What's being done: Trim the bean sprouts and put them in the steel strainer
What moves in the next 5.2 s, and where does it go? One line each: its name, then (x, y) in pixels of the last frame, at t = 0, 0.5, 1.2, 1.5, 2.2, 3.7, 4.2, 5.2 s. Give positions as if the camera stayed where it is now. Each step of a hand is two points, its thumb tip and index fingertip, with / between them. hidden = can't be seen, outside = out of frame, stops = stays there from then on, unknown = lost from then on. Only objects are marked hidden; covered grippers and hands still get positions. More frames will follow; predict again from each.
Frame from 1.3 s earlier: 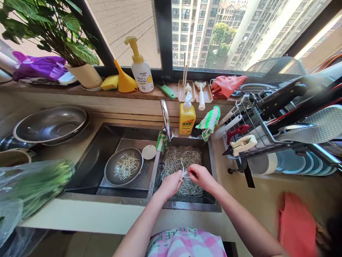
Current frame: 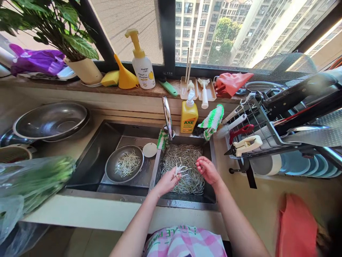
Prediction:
handful of bean sprouts: (179, 171) (177, 171) (168, 169) (169, 168) (170, 169) (170, 166) (170, 167) (110, 161)
left hand: (182, 175)/(181, 177) (180, 175)/(179, 177) (167, 167)/(169, 165) (171, 168)/(171, 164) (173, 169)/(172, 165) (173, 164)/(172, 162) (171, 166)/(170, 163) (116, 160)/(115, 159)
right hand: (196, 163)/(194, 164) (189, 166)/(186, 165) (182, 171)/(179, 168) (178, 176)/(179, 176) (186, 170)/(187, 171) (179, 180)/(177, 179) (181, 179)/(178, 179) (194, 174)/(192, 174)

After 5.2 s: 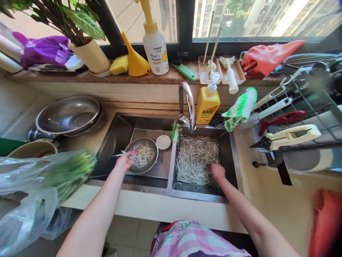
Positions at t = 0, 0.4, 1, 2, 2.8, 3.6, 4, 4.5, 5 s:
handful of bean sprouts: hidden hidden hidden hidden hidden hidden (201, 162) (195, 161) (196, 156)
right hand: (211, 167)/(209, 166) (206, 169)/(205, 169) (206, 179)/(204, 177) (194, 174)/(192, 176) (202, 169)/(203, 166) (202, 170)/(201, 168) (203, 166)/(202, 165) (203, 171)/(199, 164) (212, 160)/(209, 157)

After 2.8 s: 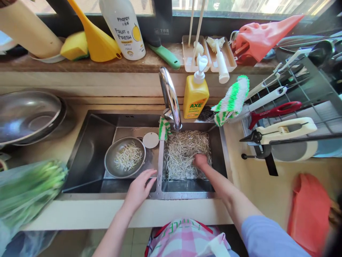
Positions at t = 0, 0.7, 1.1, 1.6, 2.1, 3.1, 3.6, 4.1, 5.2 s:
handful of bean sprouts: hidden hidden (192, 159) (185, 161) (185, 156) (196, 163) (194, 166) (195, 165) (190, 165)
left hand: (156, 180)/(158, 172) (182, 187)/(186, 182) (194, 171)/(190, 163) (190, 163)/(189, 158) (190, 161)/(191, 157) (202, 167)/(197, 169) (201, 167)/(197, 170) (199, 167)/(198, 171) (193, 166)/(193, 169)
right hand: (194, 165)/(194, 162) (193, 166)/(192, 164) (194, 163)/(192, 162) (193, 171)/(189, 164) (202, 159)/(199, 156) (210, 159)/(201, 155) (201, 162)/(204, 163) (211, 147)/(208, 146) (213, 150)/(208, 149)

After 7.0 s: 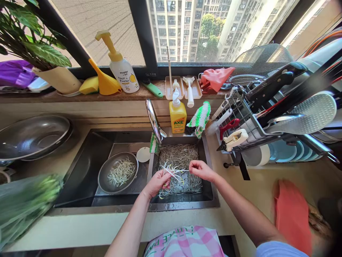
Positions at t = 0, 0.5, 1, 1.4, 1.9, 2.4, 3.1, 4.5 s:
handful of bean sprouts: (170, 173) (175, 179) (176, 178) (176, 176) (176, 174) (175, 171) (174, 171) (177, 172)
left hand: (172, 174)/(172, 178) (178, 180)/(178, 186) (180, 181)/(177, 186) (178, 174)/(176, 180) (179, 173)/(176, 176) (180, 173)/(177, 174) (179, 172)/(180, 173) (182, 174)/(182, 174)
right hand: (189, 170)/(191, 172) (184, 170)/(182, 170) (179, 174)/(180, 175) (185, 160)/(185, 161) (182, 175)/(182, 173) (182, 173)/(181, 172) (179, 176)/(181, 176) (184, 165)/(184, 166)

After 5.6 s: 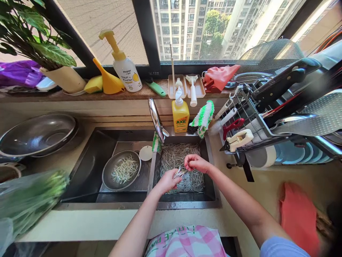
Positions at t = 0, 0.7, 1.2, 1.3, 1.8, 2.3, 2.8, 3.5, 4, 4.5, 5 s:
handful of bean sprouts: (180, 173) (179, 174) (173, 169) (168, 167) (166, 166) (168, 170) (164, 169) (171, 168) stops
left hand: (183, 179)/(182, 177) (181, 179)/(181, 178) (176, 167)/(177, 165) (171, 164)/(172, 160) (163, 161)/(164, 156) (168, 167)/(167, 158) (160, 163)/(161, 156) (177, 169)/(175, 162) (178, 168)/(173, 159) (172, 168)/(168, 161) (175, 172)/(172, 160)
right hand: (188, 166)/(186, 165) (184, 174)/(183, 175) (189, 162)/(192, 162) (191, 166)/(193, 166) (176, 186)/(175, 189) (180, 172)/(178, 172) (192, 170)/(192, 174) (182, 168)/(180, 168) (180, 179)/(179, 176) (183, 174)/(182, 176) (193, 168)/(193, 168)

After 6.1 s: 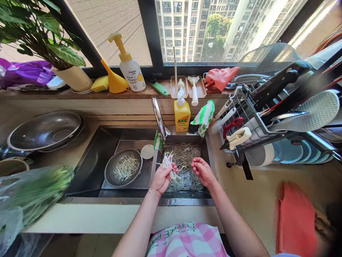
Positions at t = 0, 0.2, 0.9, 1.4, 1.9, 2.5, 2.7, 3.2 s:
left hand: (172, 167)/(171, 158) (171, 166)/(170, 157) (169, 165)/(169, 157) (178, 168)/(177, 161) (179, 169)/(177, 162) (179, 169)/(175, 160) (179, 169)/(176, 161) (176, 166)/(174, 160)
right hand: (195, 163)/(195, 161) (191, 165)/(189, 165) (181, 177)/(179, 177) (183, 175)/(178, 174) (182, 173)/(183, 173) (186, 179)/(185, 178) (184, 182)/(181, 178) (182, 180)/(183, 178)

